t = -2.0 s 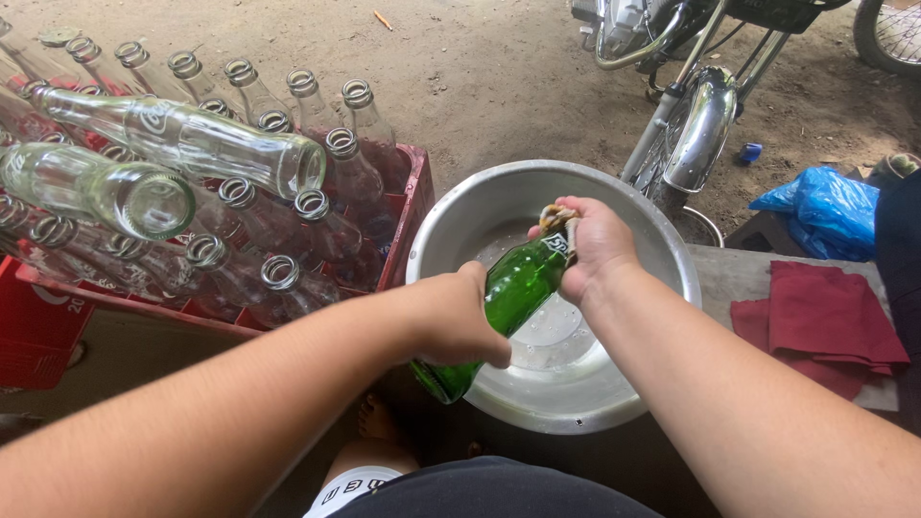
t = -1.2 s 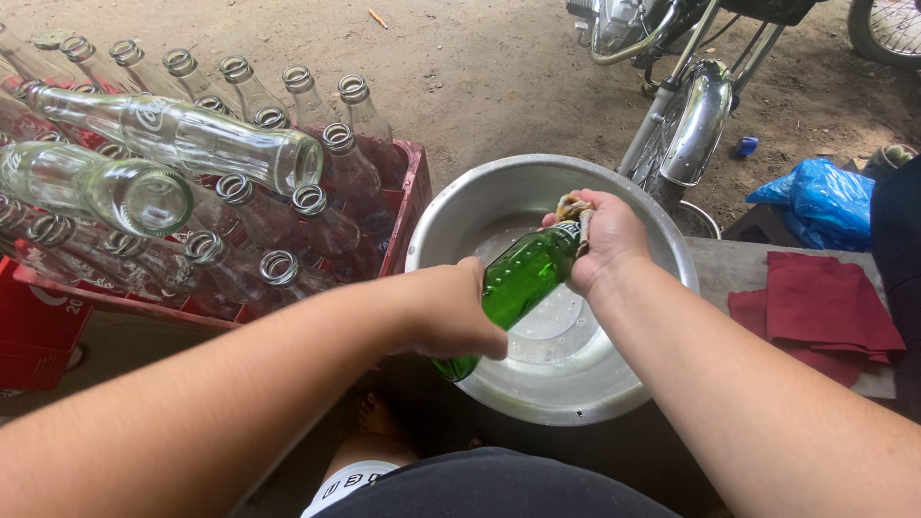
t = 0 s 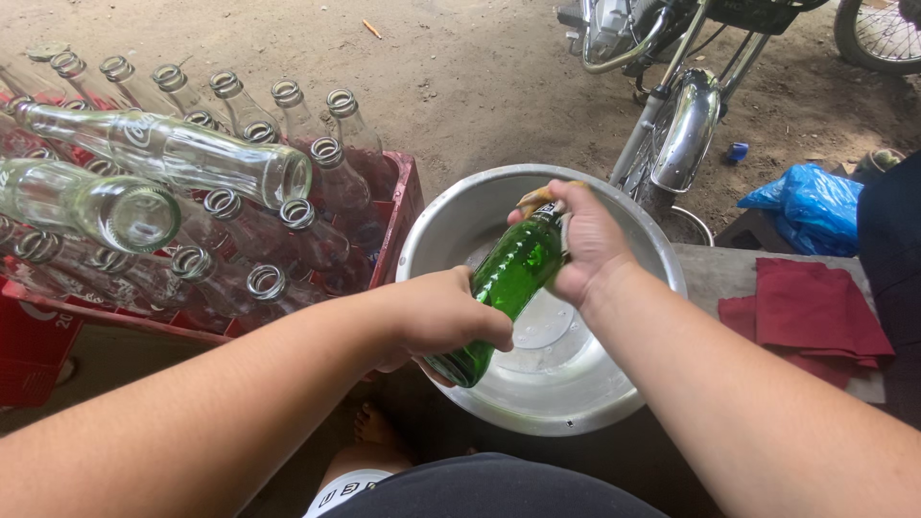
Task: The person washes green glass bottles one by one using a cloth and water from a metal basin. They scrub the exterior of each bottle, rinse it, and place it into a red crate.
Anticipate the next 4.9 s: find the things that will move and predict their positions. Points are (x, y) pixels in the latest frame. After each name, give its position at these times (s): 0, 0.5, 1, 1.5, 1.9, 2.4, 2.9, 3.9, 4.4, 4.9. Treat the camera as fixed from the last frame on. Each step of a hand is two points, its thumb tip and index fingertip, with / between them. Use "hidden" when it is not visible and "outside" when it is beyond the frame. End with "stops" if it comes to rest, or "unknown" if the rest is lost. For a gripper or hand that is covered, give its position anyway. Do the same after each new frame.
green glass bottle: (507, 285) (493, 270) (510, 280) (518, 276) (510, 279) (507, 266) (501, 265) (498, 293) (486, 309) (445, 300)
white and yellow washcloth: (544, 206) (522, 213) (534, 220) (584, 189) (546, 195) (550, 182) (538, 172) (568, 190) (562, 216) (557, 270)
left hand: (509, 338)/(486, 314) (511, 325)/(454, 281) (511, 325)/(505, 320) (528, 328)/(502, 309) (525, 320)/(498, 289) (515, 194)/(538, 273) (529, 295)/(514, 302) (509, 340)/(501, 348) (489, 360)/(470, 333) (463, 336)/(459, 337)
right hand: (552, 181)/(544, 190) (482, 215)/(514, 211) (539, 197)/(528, 203) (620, 164)/(574, 183) (551, 171)/(536, 180) (568, 159)/(505, 194) (513, 170)/(511, 176) (582, 146)/(570, 170) (574, 179)/(566, 199) (553, 220)/(540, 240)

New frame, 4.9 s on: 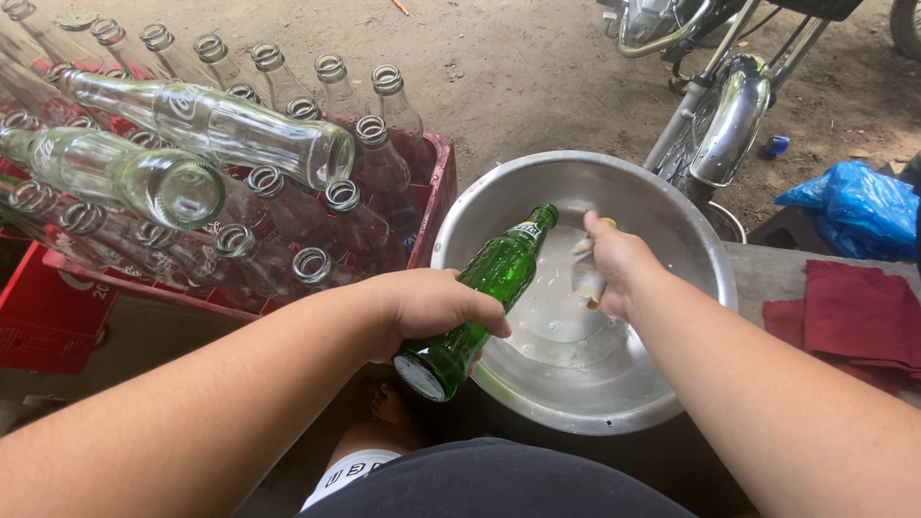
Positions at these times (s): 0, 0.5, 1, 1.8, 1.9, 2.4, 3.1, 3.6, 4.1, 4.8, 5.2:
green glass bottle: (486, 291) (469, 290) (476, 299) (519, 267) (527, 263) (562, 265) (569, 264) (578, 234) (568, 220) (509, 177) (535, 169)
white and yellow washcloth: (590, 263) (560, 266) (557, 300) (583, 233) (582, 234) (597, 188) (631, 195) (619, 176) (571, 196) (553, 202) (637, 212)
left hand: (505, 329)/(497, 328) (491, 315)/(485, 326) (498, 320)/(491, 335) (550, 283)/(544, 297) (556, 283)/(550, 295) (587, 326)/(561, 292) (590, 213)/(592, 293) (552, 187)/(569, 259) (585, 92)/(567, 160) (466, 61)/(497, 114) (491, 24)/(519, 87)
right hand: (591, 212)/(574, 232) (540, 327)/(530, 272) (536, 288)/(547, 289) (587, 224)/(536, 206) (606, 189)/(531, 206) (581, 186)/(566, 195) (632, 163)/(581, 178) (579, 195)/(567, 192) (542, 244)/(575, 160) (528, 219)/(542, 172) (625, 197)/(593, 216)

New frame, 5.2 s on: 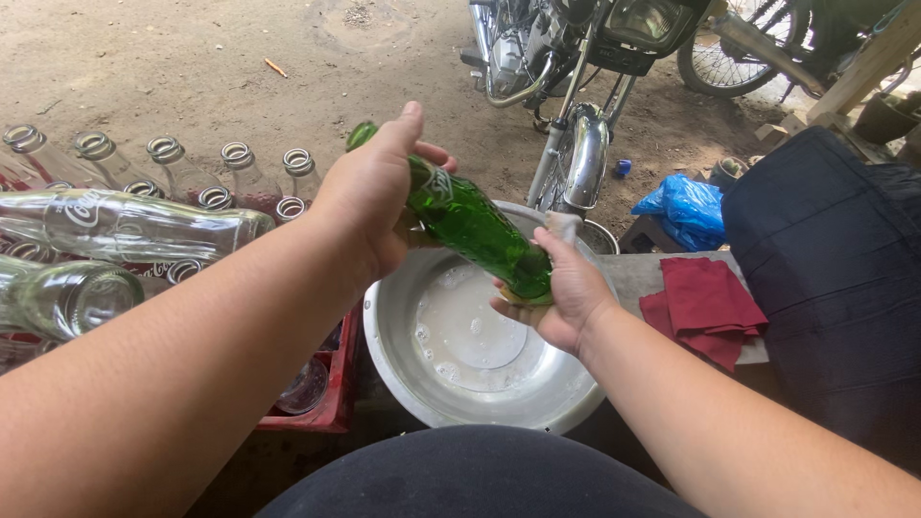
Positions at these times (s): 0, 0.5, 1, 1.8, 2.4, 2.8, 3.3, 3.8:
green glass bottle: (463, 219) (459, 198) (464, 215) (443, 197) (442, 205) (457, 197) (444, 199) (430, 194)
white and yellow washcloth: (553, 242) (551, 224) (527, 250) (517, 168) (528, 190) (540, 247) (550, 186) (483, 165)
left hand: (411, 105)/(441, 153) (451, 120)/(455, 149) (464, 176)/(469, 170) (437, 151)/(435, 149) (430, 164)/(438, 158) (437, 131)/(446, 144) (431, 138)/(446, 157) (416, 134)/(431, 147)
right hand: (542, 231)/(517, 249) (546, 204)/(523, 224) (525, 202)/(492, 248) (508, 158)/(507, 170) (511, 173)/(501, 190) (538, 193)/(505, 220) (518, 173)/(517, 194) (478, 162)/(456, 167)

